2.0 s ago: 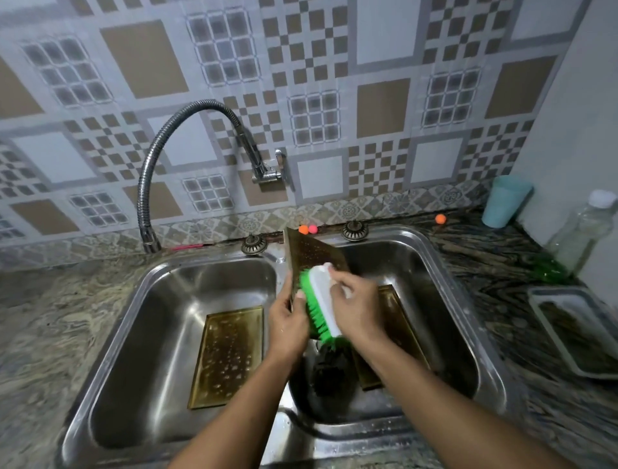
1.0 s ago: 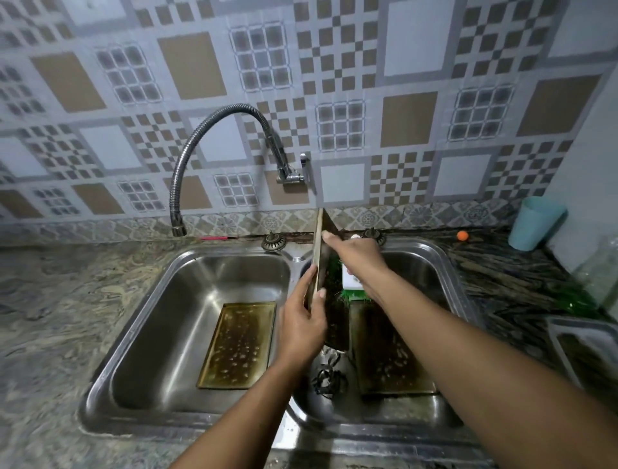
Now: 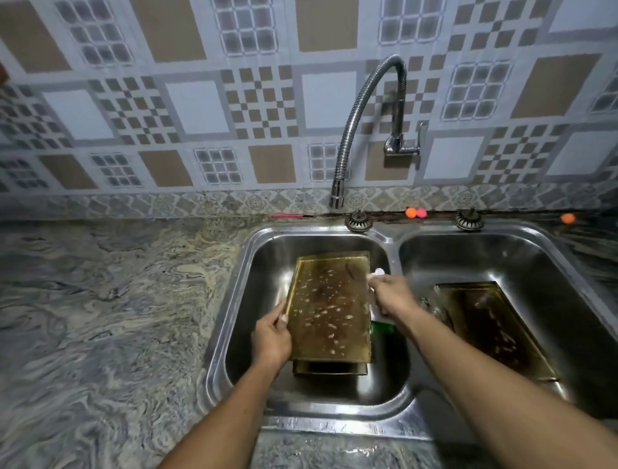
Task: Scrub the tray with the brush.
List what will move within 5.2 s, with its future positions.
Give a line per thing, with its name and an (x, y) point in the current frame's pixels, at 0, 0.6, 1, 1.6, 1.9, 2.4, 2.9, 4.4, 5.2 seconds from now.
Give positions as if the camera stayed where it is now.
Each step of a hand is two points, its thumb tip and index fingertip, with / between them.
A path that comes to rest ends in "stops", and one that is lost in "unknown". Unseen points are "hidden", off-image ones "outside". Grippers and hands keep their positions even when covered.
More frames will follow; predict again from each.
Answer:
white scrub brush with green bristles: (380, 302) (369, 316) (385, 296) (530, 324) (540, 341) (547, 326) (589, 301) outside (520, 239)
stained golden baking tray: (330, 308) (329, 328) stops
stained golden baking tray: (492, 329) (492, 329) (492, 329) (492, 329) (489, 330) (500, 321) (527, 300) (602, 297) (506, 285)
left hand: (282, 317)/(286, 298) (302, 335)/(307, 324) (324, 310)/(321, 297) (477, 339)/(472, 334) (472, 346)/(466, 342) (489, 328)/(480, 300) (508, 300)/(511, 271) (589, 306)/(581, 276) (477, 289)/(472, 261)
right hand: (366, 276)/(364, 289) (362, 321)/(364, 314) (389, 288)/(383, 280) (534, 314)/(524, 306) (541, 332)/(531, 325) (549, 313)/(540, 307) (601, 289)/(587, 278) outside (537, 225)/(526, 212)

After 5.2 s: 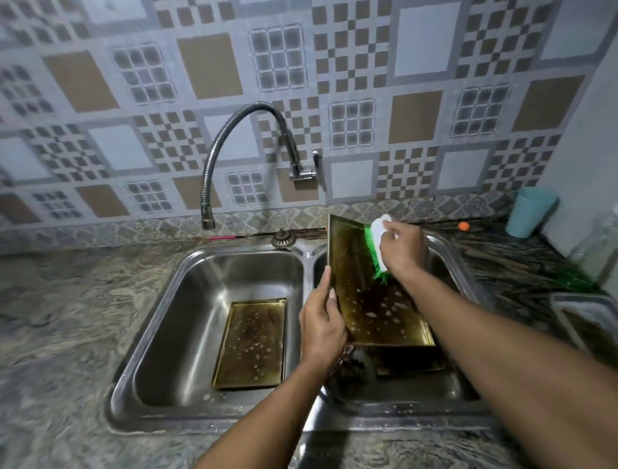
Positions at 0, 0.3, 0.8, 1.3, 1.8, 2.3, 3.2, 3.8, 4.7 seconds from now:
white scrub brush with green bristles: (379, 247) (353, 280) (358, 315) (421, 300) (416, 268) (364, 277) (369, 280) (377, 322) (414, 275)
stained golden baking tray: (373, 287) (351, 290) (328, 296) (347, 288) (399, 298) (346, 278) (348, 287) (348, 291) (382, 276)
left hand: (330, 292)/(328, 268) (308, 297)/(307, 273) (300, 304)/(297, 284) (301, 299)/(299, 283) (369, 311)/(357, 292) (359, 313)/(344, 268) (320, 285)/(313, 261) (325, 294)/(319, 275) (386, 297)/(377, 268)
right hand: (387, 234)/(383, 224) (363, 267)/(358, 255) (365, 305)/(362, 292) (426, 272)/(420, 273) (398, 258)/(415, 281) (355, 260)/(358, 265) (378, 262)/(376, 250) (387, 305)/(384, 293) (384, 235)/(400, 256)

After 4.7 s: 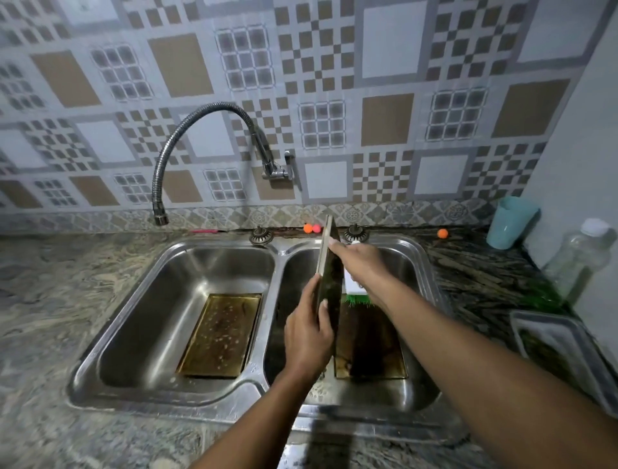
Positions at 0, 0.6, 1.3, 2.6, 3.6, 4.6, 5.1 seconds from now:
white scrub brush with green bristles: (355, 282) (321, 258) (236, 308) (367, 329) (384, 326) (466, 314) (544, 341)
stained golden baking tray: (329, 280) (293, 247) (208, 323) (220, 338) stops
dark stained golden baking tray: (370, 338) (370, 338) (370, 338) (370, 338) (357, 325) (379, 313) (393, 316)
left hand: (323, 302)/(318, 273) (259, 258)/(253, 240) (161, 331)/(169, 314) (326, 335)/(330, 333) (331, 327)/(330, 308) (353, 306)/(358, 280) (366, 318)/(365, 293)
right hand: (330, 240)/(342, 262) (321, 210)/(315, 229) (228, 303)/(228, 308) (373, 320)/(364, 314) (390, 313)/(382, 307) (477, 301)/(473, 290) (556, 327)/(551, 317)

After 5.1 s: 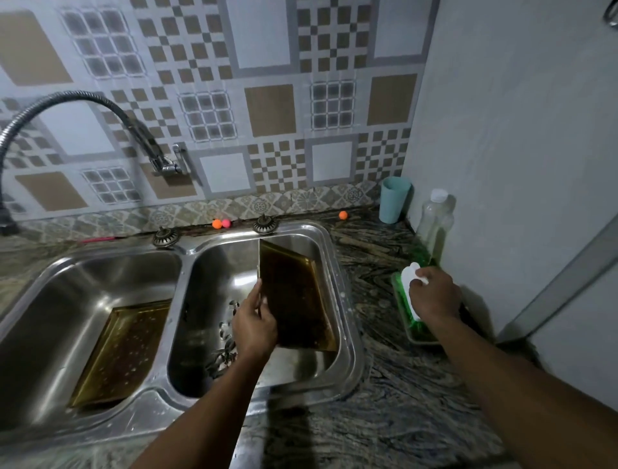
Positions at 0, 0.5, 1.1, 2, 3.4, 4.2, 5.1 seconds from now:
white scrub brush with green bristles: (411, 294) (416, 301) (273, 258) (193, 306) (249, 264) (289, 293) (416, 290)
dark stained golden baking tray: (295, 296) (292, 293) (262, 297) (199, 293) (244, 299) (244, 324) (289, 319)
left hand: (264, 301)/(262, 278) (259, 300)/(258, 274) (214, 299)/(217, 276) (155, 303)/(161, 283) (198, 287)/(207, 291) (223, 282)/(215, 248) (275, 276)/(271, 250)
right hand: (418, 281)/(416, 273) (421, 287)/(419, 279) (285, 239)/(282, 231) (208, 292)/(206, 279) (232, 271)/(247, 291) (299, 283)/(296, 270) (419, 284)/(421, 271)

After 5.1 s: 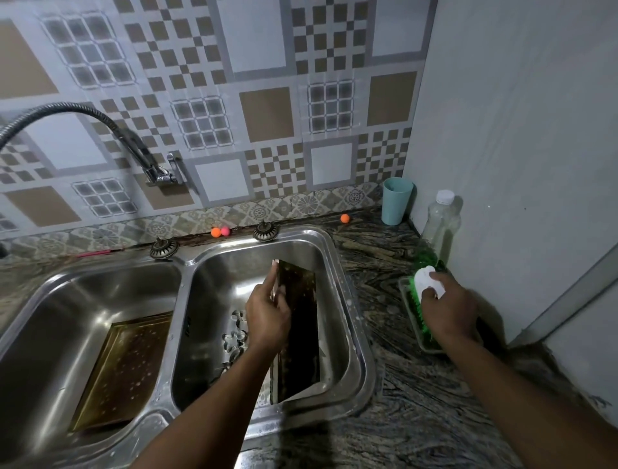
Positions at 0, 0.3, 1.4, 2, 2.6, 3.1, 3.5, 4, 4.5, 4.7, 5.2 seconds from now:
white scrub brush with green bristles: (426, 296) (367, 274) (195, 328) (230, 353) (206, 309) (226, 288) (167, 338) (119, 348) (144, 345) (145, 316) (249, 321)
dark stained golden baking tray: (295, 332) (291, 328) (216, 306) (200, 327) (181, 303) (187, 290) (128, 304) (91, 366) (131, 359) (102, 374) (102, 374)
left hand: (279, 288)/(274, 260) (266, 283)/(258, 258) (178, 274)/(173, 260) (161, 285)/(156, 272) (163, 274)/(149, 263) (142, 287)/(127, 273) (72, 340)/(73, 319) (23, 384)/(33, 362) (96, 365)/(102, 349) (97, 348)/(96, 332) (225, 353)/(227, 341)
right hand: (428, 290)/(430, 276) (381, 258)/(376, 244) (215, 317)/(209, 301) (239, 342)/(236, 327) (167, 350)/(202, 320) (220, 293)/(219, 313) (156, 297)/(160, 323) (118, 340)/(120, 334) (154, 333)/(149, 327) (159, 308)/(150, 300) (256, 311)/(252, 302)

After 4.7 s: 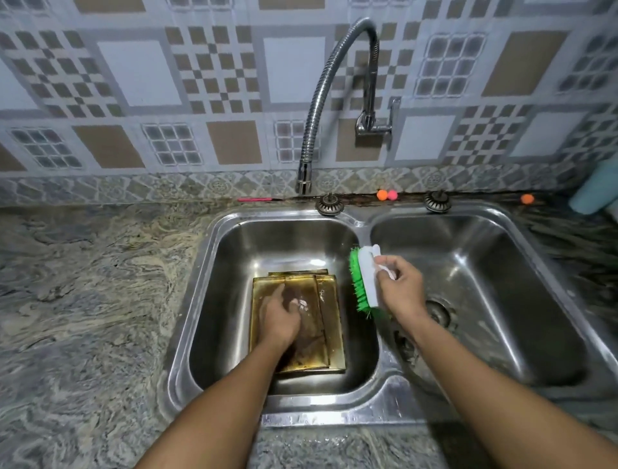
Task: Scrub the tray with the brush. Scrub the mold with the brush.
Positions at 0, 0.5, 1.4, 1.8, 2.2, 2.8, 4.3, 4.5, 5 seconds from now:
white scrub brush with green bristles: (366, 278) (457, 299) (472, 314) (548, 298) outside outside (480, 264) (487, 283) (503, 281)
small metal cookie mold: hidden hidden (418, 323) (485, 311) (576, 304) (587, 312) (449, 258) (453, 275) (472, 273)
left hand: (294, 301)/(283, 285) (430, 328)/(420, 315) (435, 329)/(425, 330) (511, 332)/(481, 292) (616, 322)/(586, 287) outside/(591, 299) (468, 270)/(452, 252) (474, 284)/(454, 269) (489, 274)/(470, 263)
right hand: (381, 272)/(375, 262) (465, 289)/(463, 280) (475, 302)/(471, 294) (558, 289)/(555, 277) outside outside (492, 243)/(491, 244) (493, 253)/(494, 258) (507, 258)/(515, 261)

